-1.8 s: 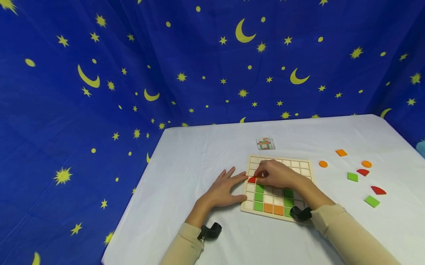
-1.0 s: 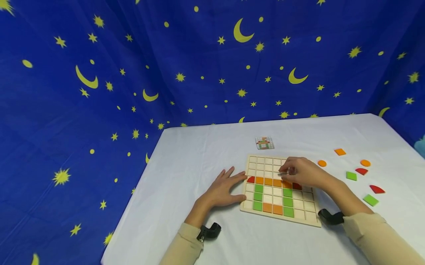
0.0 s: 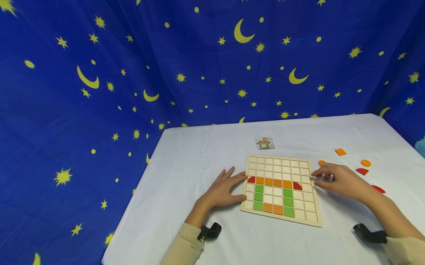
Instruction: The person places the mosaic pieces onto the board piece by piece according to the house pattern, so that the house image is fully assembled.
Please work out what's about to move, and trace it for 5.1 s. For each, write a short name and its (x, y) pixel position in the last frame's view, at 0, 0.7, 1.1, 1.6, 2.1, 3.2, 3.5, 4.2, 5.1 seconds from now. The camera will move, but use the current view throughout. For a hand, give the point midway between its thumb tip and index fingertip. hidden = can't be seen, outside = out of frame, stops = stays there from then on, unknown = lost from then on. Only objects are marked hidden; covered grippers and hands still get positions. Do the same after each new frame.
green square tile: (372, 198) (372, 198) (372, 198) (372, 198) (372, 199) (360, 193) (354, 190) (336, 182) (316, 176)
right hand: (312, 181) (332, 189) (348, 194) (360, 197) (369, 200) (358, 196) (351, 192) (334, 184) (313, 178)

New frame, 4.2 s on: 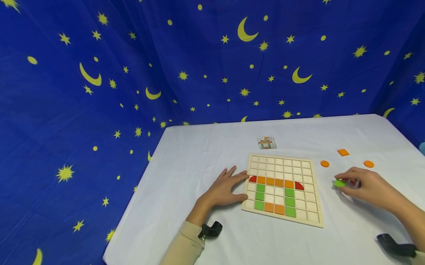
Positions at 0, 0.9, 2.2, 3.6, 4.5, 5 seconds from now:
green square tile: (339, 183) (318, 177) (299, 169) (280, 174) stops
right hand: (336, 185) (315, 178) (296, 169) (276, 174) (275, 175) (281, 174)

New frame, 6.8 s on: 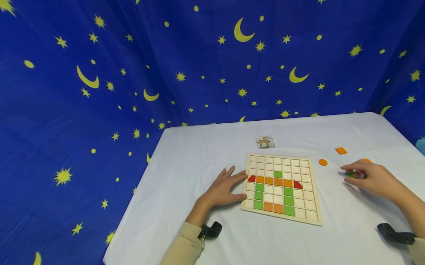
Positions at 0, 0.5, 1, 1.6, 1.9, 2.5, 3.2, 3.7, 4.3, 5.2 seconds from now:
green square tile: (351, 174) (352, 174) (352, 175) (348, 174) (344, 173) (329, 170) (311, 168) (301, 168) (287, 168) (274, 171)
right hand: (341, 175) (353, 176) (352, 175) (347, 176) (343, 175) (328, 171) (311, 169) (300, 168) (285, 170) (272, 171)

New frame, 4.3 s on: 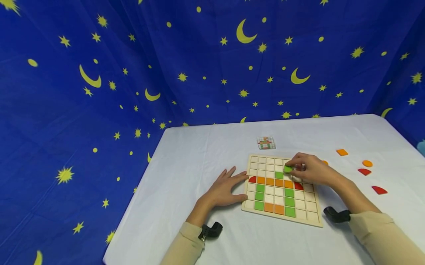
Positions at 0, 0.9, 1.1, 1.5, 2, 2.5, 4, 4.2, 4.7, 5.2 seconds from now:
green square tile: (288, 169) (275, 172) (273, 171) (270, 174) stops
right hand: (286, 171) (273, 172) (270, 172) (268, 174) (268, 175) (276, 172) (341, 156) (343, 153) (343, 153) (339, 155)

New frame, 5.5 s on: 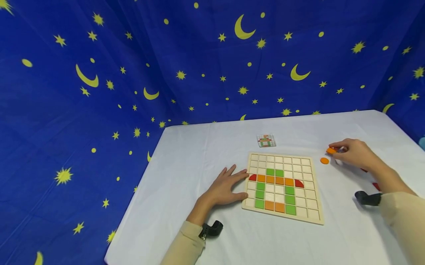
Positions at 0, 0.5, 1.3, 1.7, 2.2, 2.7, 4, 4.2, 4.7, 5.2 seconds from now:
orange square tile: (331, 151) (305, 153) (282, 163) (279, 166) stops
red quarter-circle tile: (365, 170) (365, 170) (365, 170) (365, 170) (365, 170) (365, 170) (362, 167) (351, 165) (316, 162) (284, 164)
right hand: (329, 152) (305, 155) (281, 163) (277, 166) (278, 166) (298, 160) (361, 169) (350, 167) (315, 163) (283, 165)

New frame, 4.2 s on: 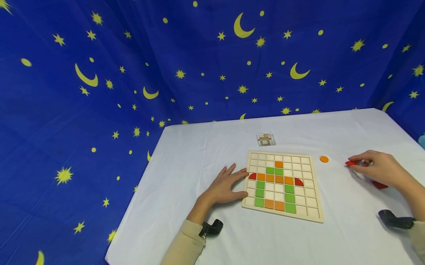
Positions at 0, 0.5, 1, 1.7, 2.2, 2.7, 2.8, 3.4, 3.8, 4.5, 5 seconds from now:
red quarter-circle tile: (351, 163) (316, 160) (284, 163) (262, 169) stops
red quarter-circle tile: (380, 185) (380, 185) (380, 185) (380, 185) (380, 185) (380, 185) (380, 185) (380, 185) (386, 186) (352, 175) (311, 167)
right hand: (349, 166) (315, 161) (283, 163) (260, 170) (261, 170) (296, 167) (307, 169) (366, 183) (381, 187) (347, 177) (309, 169)

